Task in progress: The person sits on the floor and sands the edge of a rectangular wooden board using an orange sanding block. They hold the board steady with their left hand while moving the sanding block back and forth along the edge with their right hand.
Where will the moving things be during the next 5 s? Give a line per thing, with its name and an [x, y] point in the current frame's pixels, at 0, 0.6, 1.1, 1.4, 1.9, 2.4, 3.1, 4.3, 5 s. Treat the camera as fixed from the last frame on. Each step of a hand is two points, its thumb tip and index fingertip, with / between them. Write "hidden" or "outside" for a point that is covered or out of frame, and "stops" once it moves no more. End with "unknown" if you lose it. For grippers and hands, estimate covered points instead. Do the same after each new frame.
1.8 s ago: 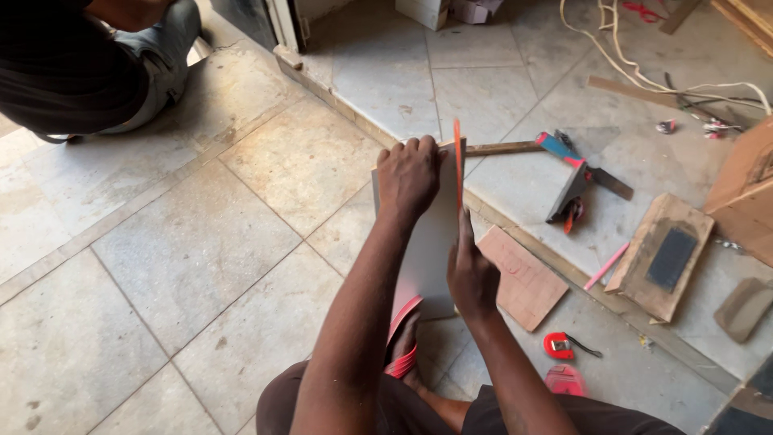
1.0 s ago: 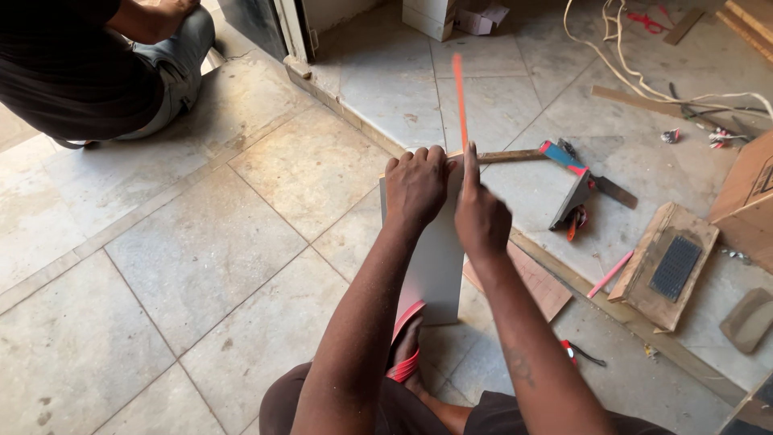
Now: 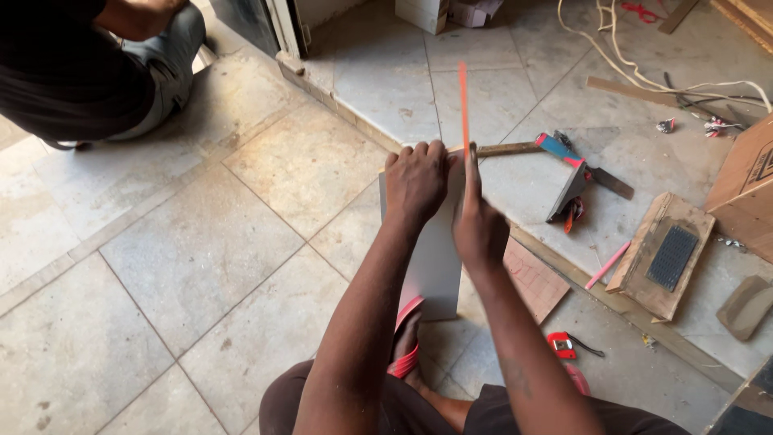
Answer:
orange hacksaw blade: [465, 118] [461, 102] [462, 117] [462, 156] [465, 136] [467, 118] [471, 177] [481, 131] [469, 100]
right hand: [466, 198]/[475, 153] [466, 184]/[476, 140] [470, 198]/[476, 151] [468, 230]/[478, 189] [467, 218]/[481, 181] [473, 201]/[482, 159] [473, 244]/[481, 212] [485, 227]/[499, 173] [479, 192]/[486, 145]

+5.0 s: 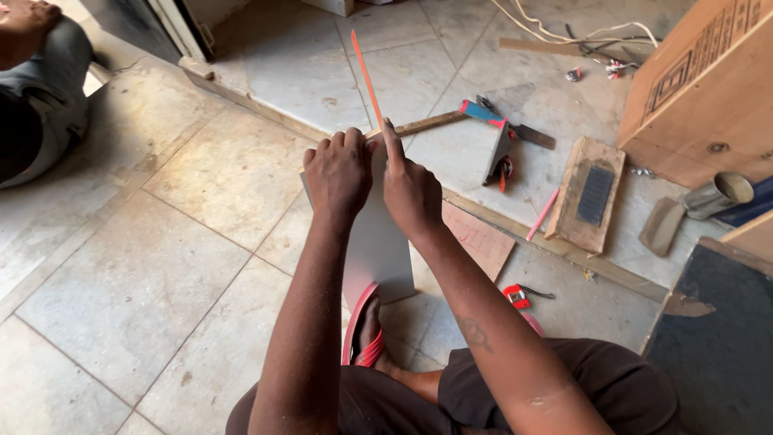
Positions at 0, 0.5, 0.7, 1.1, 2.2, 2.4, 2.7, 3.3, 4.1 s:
orange hacksaw blade: [368, 85] [370, 84] [380, 132] [367, 83] [369, 90] [381, 153] [372, 87] [367, 87] [390, 168]
right hand: [397, 175]/[394, 127] [393, 169]/[394, 121] [401, 209]/[400, 168] [394, 165]/[393, 122] [391, 168]/[392, 125] [398, 222]/[399, 185] [394, 167]/[394, 124] [396, 165]/[394, 122] [395, 230]/[400, 200]

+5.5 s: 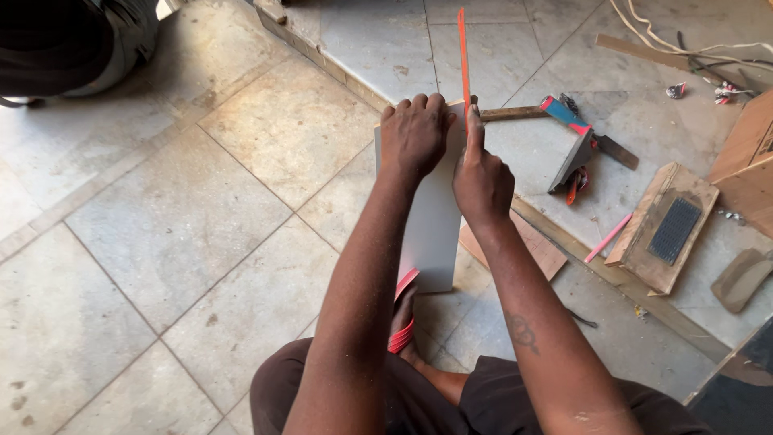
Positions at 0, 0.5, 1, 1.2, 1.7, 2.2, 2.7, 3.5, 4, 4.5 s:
orange hacksaw blade: [465, 68] [464, 97] [497, 82] [486, 77] [477, 68] [471, 90] [470, 85] [472, 121] [473, 108] [477, 105]
grey rectangular laminated board: [426, 203] [427, 203] [442, 207] [441, 204] [441, 188] [437, 191] [438, 191] [438, 203] stops
left hand: [453, 113]/[437, 114] [448, 118]/[434, 113] [471, 118]/[461, 116] [464, 112]/[454, 111] [459, 92]/[446, 101] [454, 95]/[443, 106] [452, 100]/[451, 87] [455, 113]/[450, 107] [457, 112]/[452, 104] [456, 108]/[451, 100]
right hand: [468, 156]/[481, 110] [468, 180]/[480, 137] [485, 171]/[504, 123] [479, 168]/[499, 116] [473, 158]/[489, 105] [470, 169]/[482, 127] [473, 163]/[483, 116] [479, 197]/[485, 155] [479, 169]/[485, 125] [482, 161]/[488, 120]

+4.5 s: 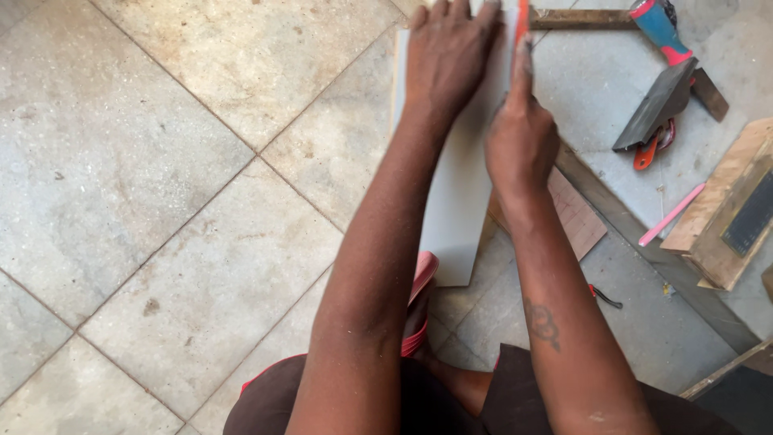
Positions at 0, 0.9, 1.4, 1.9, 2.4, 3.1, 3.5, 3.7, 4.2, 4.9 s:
orange hacksaw blade: [523, 14] [492, 58] [505, 32] [520, 21] outside [522, 46] [533, 2] [524, 52] [520, 65] outside
grey rectangular laminated board: [453, 155] [439, 152] [446, 147] [456, 161] [461, 158] [460, 160] [465, 162] [462, 163] [465, 161] [468, 165]
left hand: [494, 17]/[487, 1] [470, 15]/[462, 4] [479, 17]/[472, 6] [495, 32]/[486, 19] [503, 25]/[494, 13] [504, 29]/[494, 19] [506, 27]/[497, 16] [505, 28]/[498, 15] [505, 25]/[496, 13] [507, 32]/[499, 21]
right hand: [511, 100]/[536, 42] [487, 161]/[515, 112] [502, 142]/[529, 80] [501, 131]/[533, 71] [512, 98]/[547, 35] [500, 161]/[530, 99] [508, 132]/[540, 67] [497, 162]/[529, 103] [497, 170]/[527, 111] [513, 110]/[551, 41]

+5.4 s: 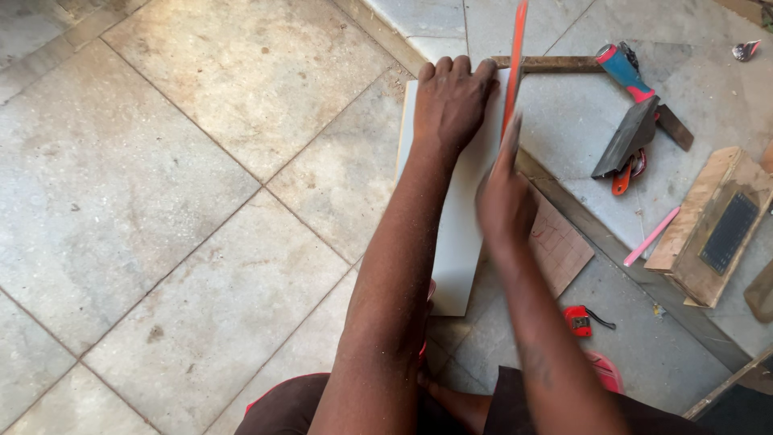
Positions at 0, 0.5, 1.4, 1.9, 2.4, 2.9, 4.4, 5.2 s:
orange hacksaw blade: [515, 63] [498, 112] [482, 100] [485, 107] [496, 37] [490, 97] [499, 56] [497, 85]
grey rectangular laminated board: [458, 197] [450, 195] [437, 190] [436, 190] [444, 193] stops
left hand: [493, 82]/[485, 73] [480, 75]/[473, 70] [466, 74]/[448, 72] [465, 72]/[447, 72] [475, 77]/[460, 75] stops
right hand: [497, 170]/[523, 118] [485, 202]/[509, 160] [478, 183]/[491, 173] [479, 191]/[493, 180] [489, 116]/[500, 116] [477, 181]/[488, 179] [486, 149]/[494, 144] [482, 171]/[493, 171]

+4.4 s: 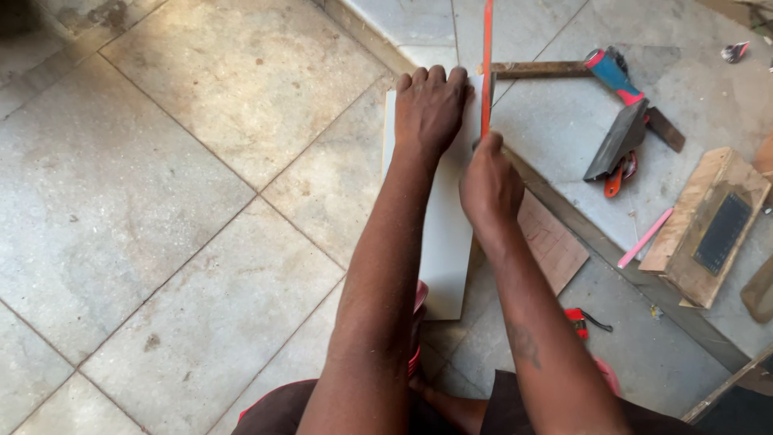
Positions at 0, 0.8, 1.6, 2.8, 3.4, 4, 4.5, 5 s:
orange hacksaw blade: [487, 65] [486, 93] [482, 77] [481, 116] [481, 112] [473, 119] [470, 114] [481, 109]
left hand: [467, 85]/[452, 86] [469, 83]/[455, 84] [464, 83]/[450, 81] [466, 83]/[454, 82] [463, 87]/[451, 83] [453, 80]/[440, 79] [447, 80]/[434, 78] [445, 79]/[432, 79]
right hand: [477, 155]/[485, 150] [474, 177]/[484, 176] [474, 162]/[483, 162] [470, 190]/[485, 187] [470, 190]/[481, 190] [471, 197]/[483, 196] [477, 201]/[494, 151] [483, 204]/[500, 154]

